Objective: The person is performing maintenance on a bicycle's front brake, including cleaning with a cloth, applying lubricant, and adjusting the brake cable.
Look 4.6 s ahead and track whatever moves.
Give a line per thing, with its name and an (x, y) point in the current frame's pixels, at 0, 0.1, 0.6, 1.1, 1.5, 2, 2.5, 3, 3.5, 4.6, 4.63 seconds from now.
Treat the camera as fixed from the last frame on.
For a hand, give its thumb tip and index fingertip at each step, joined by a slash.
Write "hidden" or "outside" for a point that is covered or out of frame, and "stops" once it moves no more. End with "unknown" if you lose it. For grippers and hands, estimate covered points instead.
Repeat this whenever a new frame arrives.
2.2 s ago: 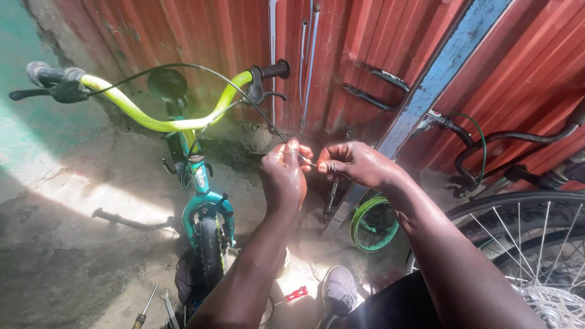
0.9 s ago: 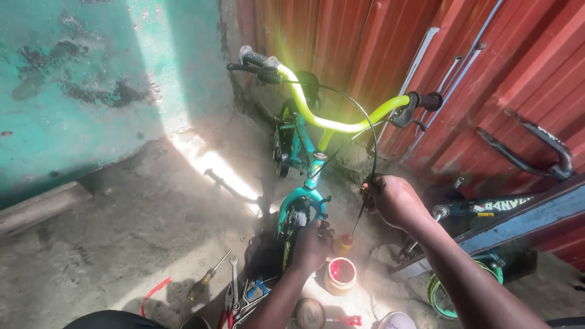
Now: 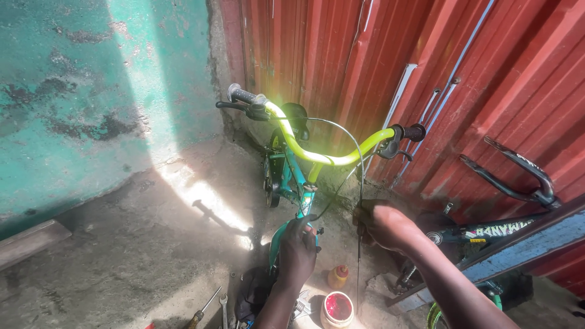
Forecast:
black front brake cable: (352, 139) (360, 133) (358, 135) (363, 120) (363, 115) (363, 115) (363, 117) (359, 123) (355, 125) (351, 132) (352, 132)
left hand: (312, 233)/(313, 217) (313, 237)/(314, 218) (294, 228)/(278, 212) (306, 245)/(304, 235) (307, 248)/(305, 235) (307, 252)/(307, 239) (323, 229)/(323, 221) (315, 230)/(316, 225) (317, 252)/(312, 245) (310, 251)/(308, 247) (310, 251)/(307, 249)
right hand: (358, 212)/(361, 230) (362, 203)/(364, 225) (359, 196)/(357, 214) (348, 173)/(348, 189) (351, 168)/(347, 185) (350, 169)/(347, 185) (349, 170)/(345, 183) (345, 176)/(340, 185) (343, 174)/(339, 185) (341, 181)/(333, 191) (341, 181)/(333, 192)

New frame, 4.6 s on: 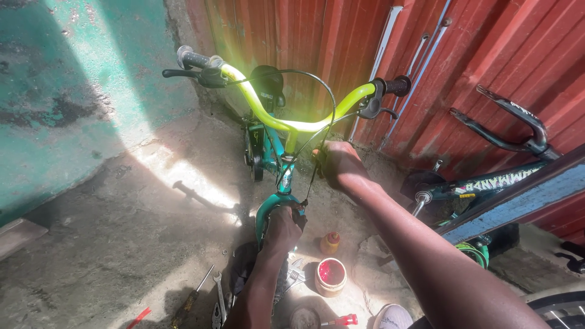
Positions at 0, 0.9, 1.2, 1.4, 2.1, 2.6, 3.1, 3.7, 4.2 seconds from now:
small teal bicycle with yellow-green handlebar: (287, 170) (287, 170) (287, 172) (288, 170) (289, 179) (283, 177) stops
black front brake cable: (331, 91) (320, 107) (316, 111) (322, 112) (322, 119) (308, 124) (302, 127) stops
left hand: (297, 224)/(294, 222) (296, 222)/(294, 219) (299, 225)/(292, 218) (297, 223)/(298, 218) (304, 223)/(300, 224) (304, 236)/(298, 230) stops
right hand: (322, 149)/(314, 162) (310, 167)/(310, 179) (306, 170)/(307, 189) (308, 174)/(303, 185) (310, 231)/(305, 220) (307, 221)/(307, 218) (303, 223)/(302, 220) (295, 223)/(299, 230) (297, 224)/(298, 228)

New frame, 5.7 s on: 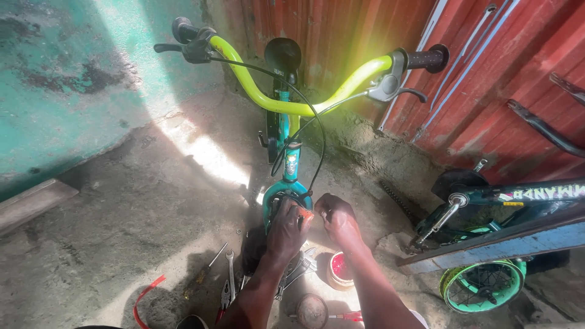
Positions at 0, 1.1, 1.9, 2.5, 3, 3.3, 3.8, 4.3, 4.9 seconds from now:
black front brake cable: (312, 107) (334, 104) (319, 106) (326, 106) (329, 106) (328, 105) (322, 105) (314, 108) (323, 107)

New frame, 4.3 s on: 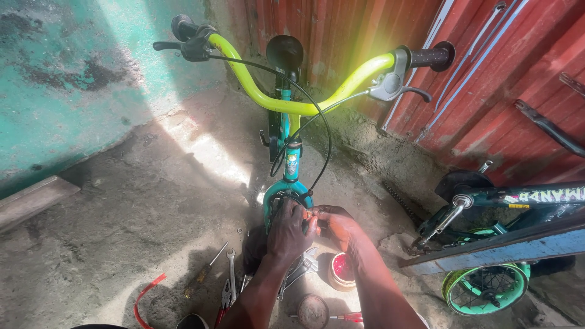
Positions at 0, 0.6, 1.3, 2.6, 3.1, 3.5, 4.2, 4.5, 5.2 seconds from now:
black front brake cable: (317, 107) (326, 106) (329, 106) (320, 108) (320, 107) (320, 107) (312, 112) (307, 118) (329, 109)

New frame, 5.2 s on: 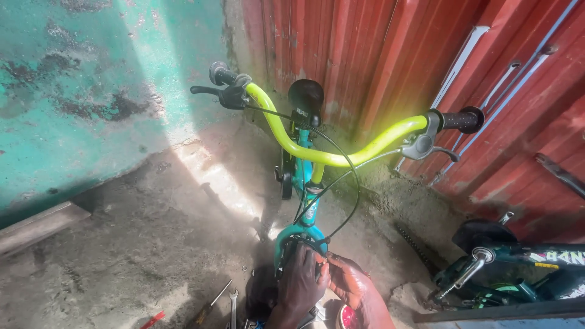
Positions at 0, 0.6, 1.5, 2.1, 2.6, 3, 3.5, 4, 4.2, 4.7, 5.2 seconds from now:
black front brake cable: (346, 155) (330, 159) (325, 164) (333, 160) (342, 160) (351, 163) (359, 161) (319, 167) (318, 169) (334, 167) (330, 167)
right hand: (329, 259)/(321, 257) (328, 256)/(321, 255) (381, 210)/(374, 206) (327, 264)/(325, 266) (324, 260)/(326, 262) (326, 257)/(327, 258) (329, 258)/(326, 257) (326, 255)/(324, 257) (325, 254)/(324, 257) (332, 251)/(328, 245) (330, 254)/(326, 251)

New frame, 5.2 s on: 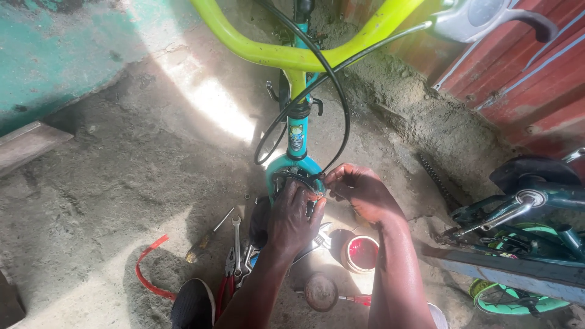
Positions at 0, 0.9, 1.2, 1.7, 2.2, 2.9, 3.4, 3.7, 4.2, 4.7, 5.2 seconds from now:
small teal bicycle with yellow-green handlebar: (297, 133) (297, 137) (291, 137) (306, 148) (304, 146) (299, 144) (297, 145) (299, 143) (297, 141) (298, 143) (293, 139)
black front brake cable: (328, 68) (283, 69) (283, 69) (283, 69) (283, 69) (283, 69) (283, 69) (234, 67) (223, 70) (225, 72) (219, 68)
left hand: (324, 200)/(313, 202) (326, 199)/(314, 202) (312, 205)/(302, 208) (299, 226)/(288, 220) (295, 227)/(286, 226) (293, 228)/(284, 223) (293, 226)/(284, 222) (291, 225)/(283, 223) (294, 224)/(286, 220) stops
right hand: (330, 191)/(325, 187) (331, 163)/(320, 165) (314, 177)/(307, 171) (308, 182)/(296, 190) (309, 190)/(299, 190) (326, 194)/(308, 191) (312, 200)/(308, 196) (297, 214)/(295, 206) (290, 212)/(293, 207) (297, 218)/(297, 213) (292, 209)/(295, 206)

